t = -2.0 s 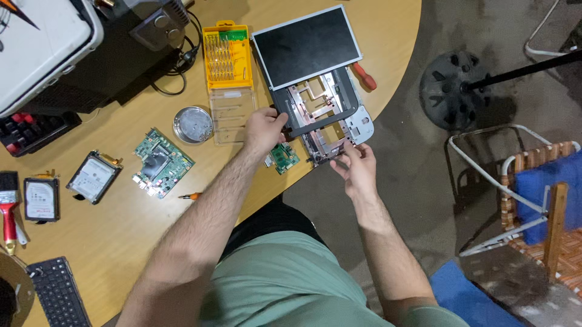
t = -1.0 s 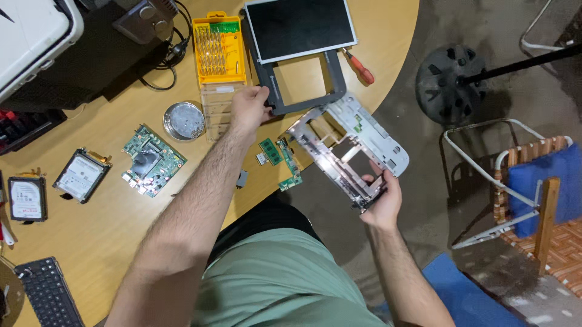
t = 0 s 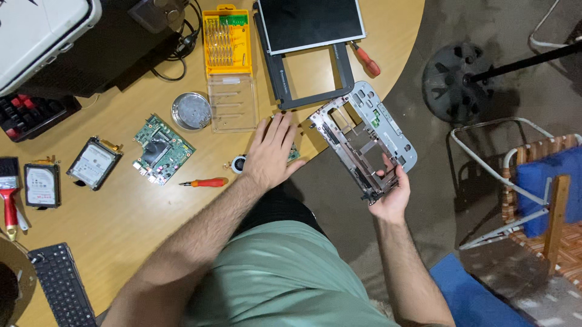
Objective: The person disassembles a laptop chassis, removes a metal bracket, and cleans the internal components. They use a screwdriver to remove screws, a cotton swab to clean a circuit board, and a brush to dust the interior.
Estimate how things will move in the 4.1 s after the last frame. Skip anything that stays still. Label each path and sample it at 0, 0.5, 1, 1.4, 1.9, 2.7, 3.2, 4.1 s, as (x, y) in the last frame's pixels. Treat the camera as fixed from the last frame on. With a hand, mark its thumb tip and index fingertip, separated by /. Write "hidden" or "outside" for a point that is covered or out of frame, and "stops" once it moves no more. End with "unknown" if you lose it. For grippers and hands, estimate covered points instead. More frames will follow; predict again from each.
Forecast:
silver laptop palmrest chassis: (364, 141) (362, 143) (382, 155) (317, 131) (191, 199) (128, 229) (138, 231) (135, 238)
narrow green port circuit board: (294, 152) (281, 145) stops
left hand: (306, 160)/(296, 125) (300, 103)/(309, 94) (294, 101)/(300, 94) (257, 156)/(272, 155) (155, 233)/(170, 215) (114, 294)/(115, 275) (131, 308)/(118, 286) (126, 315)/(111, 291)
right hand: (399, 165)/(385, 153) (399, 168)/(387, 156) (425, 181)/(409, 167) (362, 173)/(348, 156) (261, 177)/(246, 165) (189, 221)/(185, 204) (215, 224)/(212, 204) (214, 237)/(206, 227)

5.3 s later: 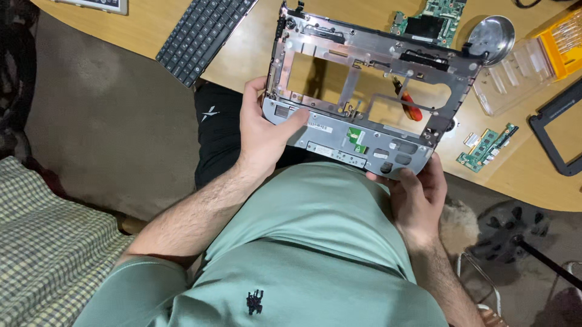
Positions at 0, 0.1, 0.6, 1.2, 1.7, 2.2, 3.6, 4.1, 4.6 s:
silver laptop palmrest chassis: (368, 93) (367, 92) (360, 92) (352, 90) (360, 91) (365, 95) (355, 105) (357, 93) (352, 89)
left hand: (305, 112)/(274, 81) (296, 106)/(274, 81) (263, 111)/(269, 87) (266, 124)/(273, 93) (261, 120)/(270, 90) (261, 120)/(266, 90) (256, 115)/(263, 91) (251, 112)/(255, 85) (247, 111)/(254, 84)
right hand: (402, 171)/(409, 154) (403, 169)/(409, 153) (413, 164)/(410, 151) (403, 152)/(396, 132) (412, 160)/(412, 138) (414, 167)/(417, 145) (382, 199)/(393, 177) (416, 159)/(413, 155) (412, 155)/(407, 145)

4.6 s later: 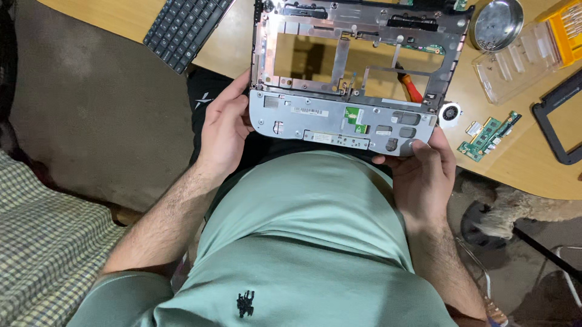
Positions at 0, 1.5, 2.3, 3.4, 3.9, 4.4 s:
silver laptop palmrest chassis: (355, 76) (326, 55) (321, 41) stops
orange-red precision screwdriver: (410, 87) (410, 87) (407, 89) (368, 77) (364, 76) (346, 68)
left hand: (244, 100)/(251, 71) (269, 74)/(255, 41) (311, 108)/(323, 97) (314, 111)/(325, 89) (315, 109)/(324, 90) (283, 92)/(287, 74)
right hand: (417, 146)/(412, 136) (373, 101)/(397, 66) (408, 96)/(411, 86) (357, 76)/(365, 72) (354, 74)/(362, 71) (336, 71)/(353, 67)

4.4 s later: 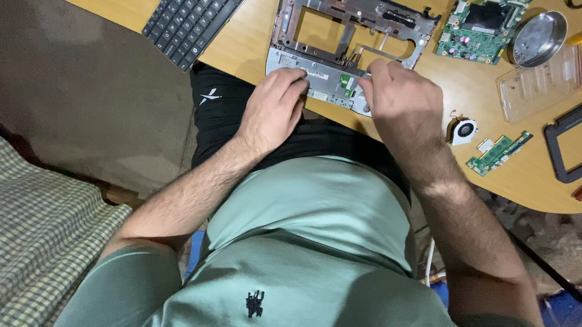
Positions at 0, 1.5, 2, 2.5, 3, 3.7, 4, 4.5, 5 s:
orange-red precision screwdriver: (371, 82) (369, 84) (367, 83) (371, 81) (372, 85) (409, 120) (409, 146) (414, 145) (418, 145)
left hand: (299, 98)/(305, 81) (297, 110)/(302, 82) (295, 108)/(303, 83) (295, 114)/(303, 85) (308, 110)/(308, 85) (374, 91)/(364, 91) (440, 93)/(430, 95) (433, 86)/(461, 77) (517, 57)/(532, 33)
right hand: (359, 82)/(378, 82) (366, 84)/(366, 77) (367, 82)/(367, 74) (373, 78)/(372, 70) (372, 89)/(374, 79) (403, 117)/(403, 110) (401, 141)/(402, 136) (409, 139)/(407, 140) (410, 139)/(409, 137)

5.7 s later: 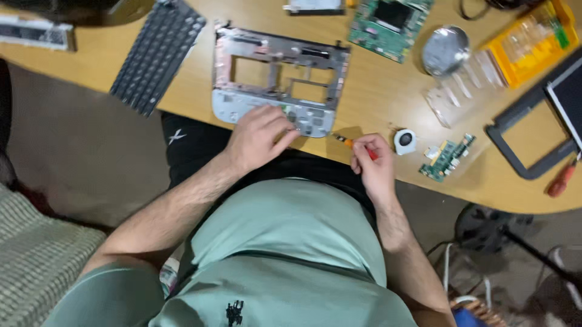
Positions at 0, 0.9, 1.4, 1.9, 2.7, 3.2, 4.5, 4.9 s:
silver laptop palmrest chassis: (278, 82) (279, 76) (278, 76) (261, 77) (269, 76) (274, 76) (284, 76) (280, 79)
orange-red precision screwdriver: (359, 148) (238, 103) (229, 103) (222, 101) (211, 98) hidden (232, 97) (283, 112)
left hand: (298, 131)/(290, 131) (239, 139)/(224, 109) (238, 136)/(222, 111) (207, 128)/(204, 111) (216, 128)/(209, 114) (226, 132)/(211, 110) (229, 129)/(219, 111) (235, 114)/(236, 106)
right hand: (358, 144)/(355, 144) (231, 104)/(229, 97) (225, 101)/(221, 99) (197, 99)/(207, 88) (192, 104)/(219, 96) (216, 97)/(216, 92) (230, 99)/(220, 85) (274, 111)/(280, 94)

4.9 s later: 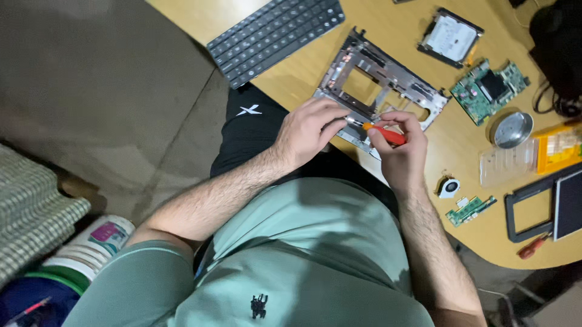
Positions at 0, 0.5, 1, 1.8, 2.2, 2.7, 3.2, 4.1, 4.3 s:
orange-red precision screwdriver: (382, 133) (394, 165) (403, 187) (400, 186) (432, 174) (442, 173) (433, 143) (425, 117) (431, 117)
round metal screw dish: (512, 129) (512, 129) (520, 130) (489, 138) stops
left hand: (346, 121)/(347, 114) (410, 145)/(407, 145) (500, 145)/(506, 134) (476, 167)/(472, 166) (358, 159)/(345, 159) (344, 134)/(350, 112) (352, 140)/(368, 121) (355, 140)/(368, 116) (355, 140)/(368, 116)
right hand: (373, 128)/(386, 115) (396, 165)/(401, 169) (398, 182)/(402, 187) (399, 186)/(404, 190) (427, 173)/(437, 165) (430, 165)/(460, 163) (425, 140)/(435, 137) (411, 119)/(421, 111) (418, 117)/(430, 107)

